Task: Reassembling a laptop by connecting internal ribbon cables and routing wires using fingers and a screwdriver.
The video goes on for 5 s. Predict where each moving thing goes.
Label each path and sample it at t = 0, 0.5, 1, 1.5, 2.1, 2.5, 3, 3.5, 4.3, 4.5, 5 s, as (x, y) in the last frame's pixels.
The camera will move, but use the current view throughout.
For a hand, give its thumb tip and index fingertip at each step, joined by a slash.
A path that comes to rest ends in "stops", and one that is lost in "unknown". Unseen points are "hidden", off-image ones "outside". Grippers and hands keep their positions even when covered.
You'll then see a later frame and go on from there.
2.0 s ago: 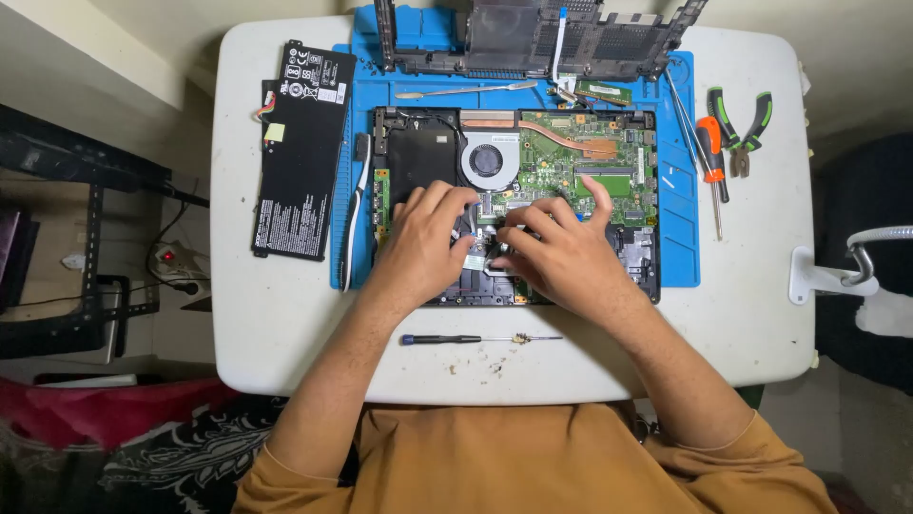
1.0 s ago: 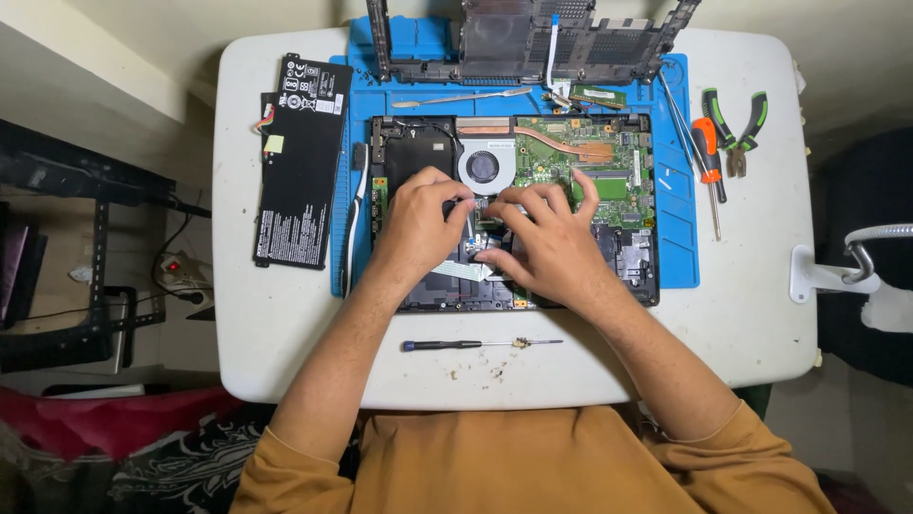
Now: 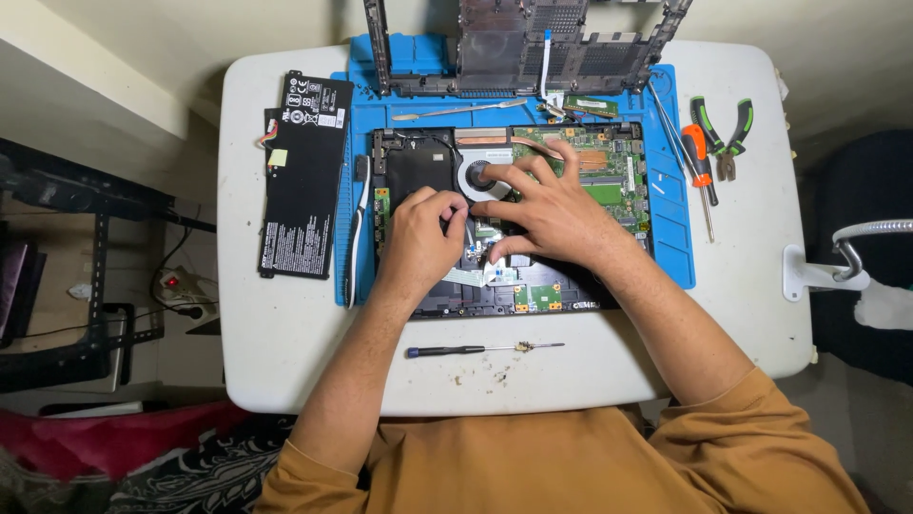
right hand: (486, 267)/(484, 210) (485, 266)/(488, 210) (490, 265)/(479, 211) (486, 255)/(504, 202) (487, 264)/(497, 209) stops

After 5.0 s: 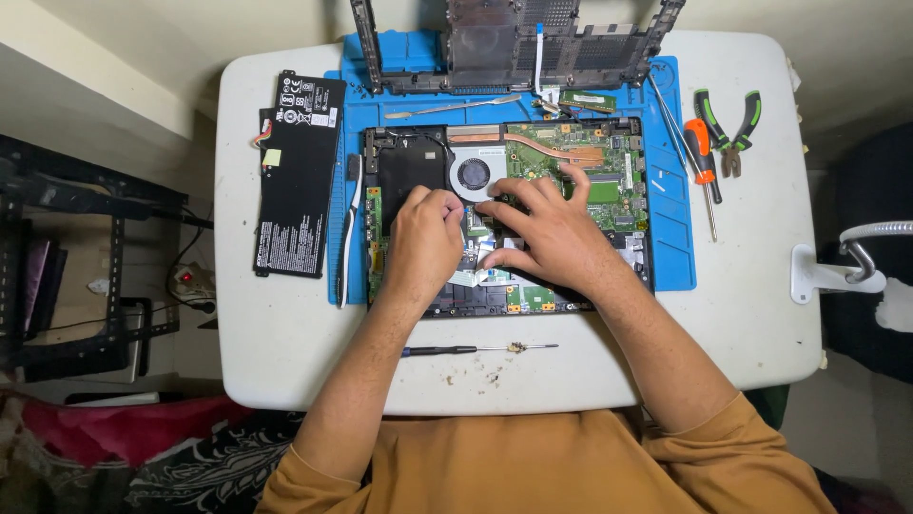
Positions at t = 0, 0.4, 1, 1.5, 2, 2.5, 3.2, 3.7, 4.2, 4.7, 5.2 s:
left hand: (453, 215)/(458, 214) (457, 213)/(460, 213) (454, 206)/(453, 190) (456, 209)/(445, 188) (453, 211)/(443, 189) (454, 211)/(442, 184) (454, 208)/(446, 186) (454, 211)/(445, 191) (453, 210)/(446, 191) (455, 208)/(446, 184) (453, 206)/(446, 180)

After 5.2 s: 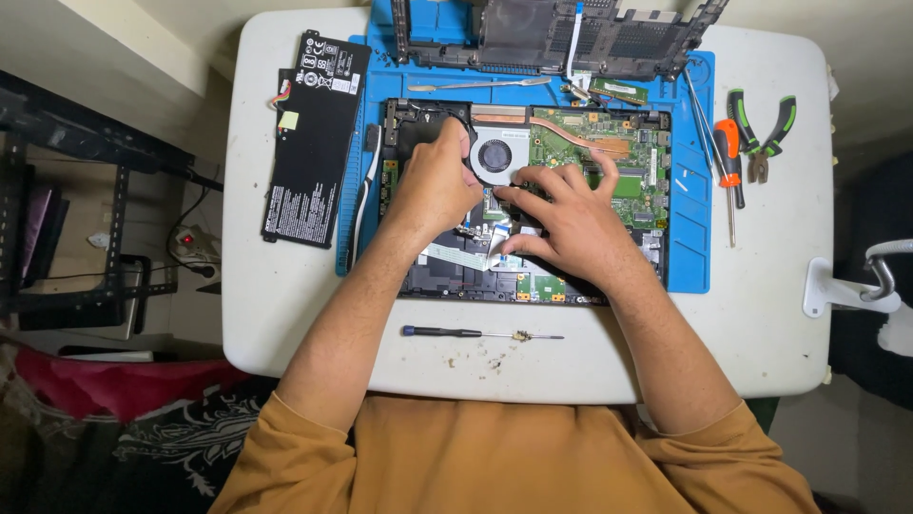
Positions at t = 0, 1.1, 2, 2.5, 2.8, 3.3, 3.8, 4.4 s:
left hand: (471, 185)/(466, 158) (477, 189)/(467, 152) (475, 183)/(464, 151) (479, 185)/(463, 153) (475, 184)/(465, 151) (473, 184)/(468, 157) (473, 187)/(471, 164) (471, 194)/(476, 185)

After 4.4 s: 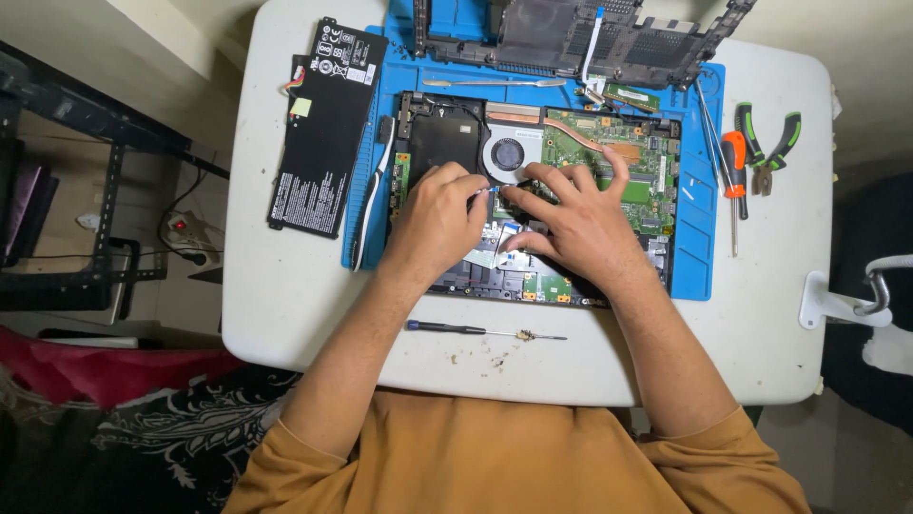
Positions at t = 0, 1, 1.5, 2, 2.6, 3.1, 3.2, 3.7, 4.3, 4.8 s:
left hand: (483, 191)/(488, 182) (480, 203)/(489, 185) (471, 230)/(478, 226) (469, 249)/(484, 237) (459, 255)/(479, 239) (466, 260)/(486, 242) (465, 259)/(485, 241) (467, 254)/(493, 242) (463, 257)/(486, 244) (480, 269)/(482, 254)
right hand: (501, 249)/(507, 191) (502, 253)/(505, 189) (502, 261)/(507, 196) (505, 282)/(511, 230) (503, 298)/(507, 243) (503, 296)/(510, 241) (502, 295)/(509, 242) (502, 289)/(512, 241) (498, 274)/(507, 237) (505, 234)/(509, 233)

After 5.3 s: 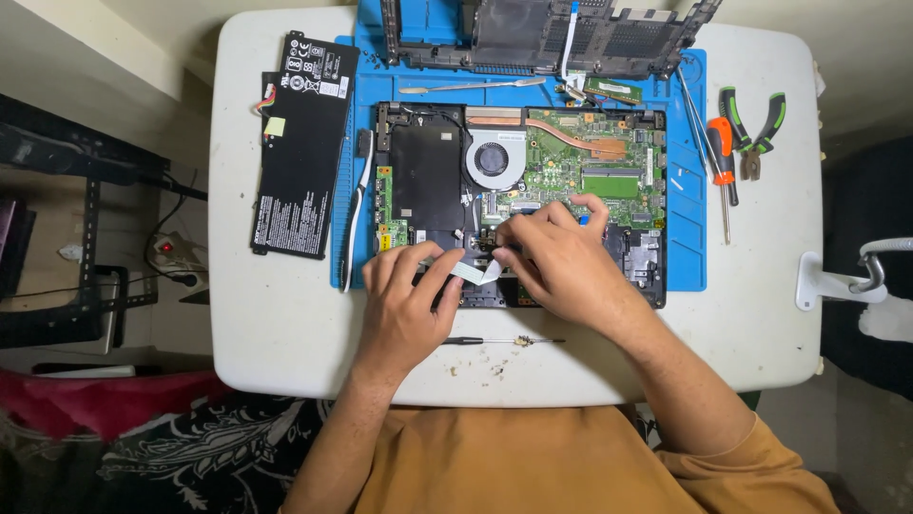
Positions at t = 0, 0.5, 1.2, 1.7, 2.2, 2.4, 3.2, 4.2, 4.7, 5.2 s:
open laptop with exposed motherboard: (521, 206) (521, 206) (521, 206) (521, 206) (521, 206) (521, 206) (519, 227) stops
green RAM stick: (613, 90) (613, 90) (613, 90) (613, 90) (613, 90) (613, 90) (613, 90) (611, 87) (621, 121) (618, 111)
left hand: (456, 277)/(463, 255) (467, 332)/(460, 319) (504, 363)/(482, 344) (408, 295)/(370, 266) (429, 318)/(378, 257) (416, 310)/(377, 264) (413, 326)/(370, 308) (409, 327)/(358, 285) (409, 328)/(358, 285) (394, 334)/(357, 281)
right hand: (500, 252)/(506, 243) (496, 255)/(499, 249) (640, 142)/(638, 138) (627, 153)/(656, 123) (647, 140)/(667, 112) (649, 131)/(662, 111) (644, 138)/(665, 143) (607, 107)/(623, 79) (662, 118)/(638, 110) (693, 36)/(712, 3)

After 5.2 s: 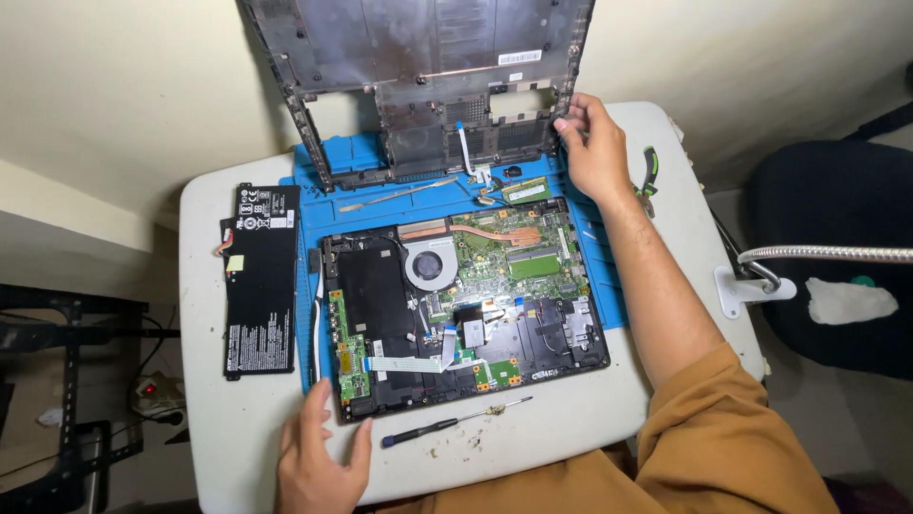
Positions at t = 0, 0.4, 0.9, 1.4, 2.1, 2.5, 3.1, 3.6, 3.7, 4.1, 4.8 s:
black laptop bottom cover: (427, 79) (439, 58) (420, 65) (421, 65) (423, 144) stops
small wireless card: hidden hidden hidden hidden hidden hidden (417, 298) (390, 329) (403, 331) (422, 336) (430, 335)
left hand: (368, 426)/(324, 383) (328, 164)/(287, 143) (299, 126)/(295, 119) (311, 130)/(307, 124) (316, 177)/(295, 157) (348, 243)/(351, 234) (422, 306)/(417, 282) (386, 325)/(382, 318) (394, 328)/(396, 314) (415, 334)/(419, 329) (425, 338)/(428, 333)
right hand: (563, 124)/(570, 99) (563, 127)/(576, 100) (557, 135)/(566, 94) (509, 159)/(508, 157) (528, 155)/(520, 153) (541, 156)/(521, 149) (423, 294)/(414, 304) (444, 344)/(444, 340) (445, 343)/(448, 336) stops

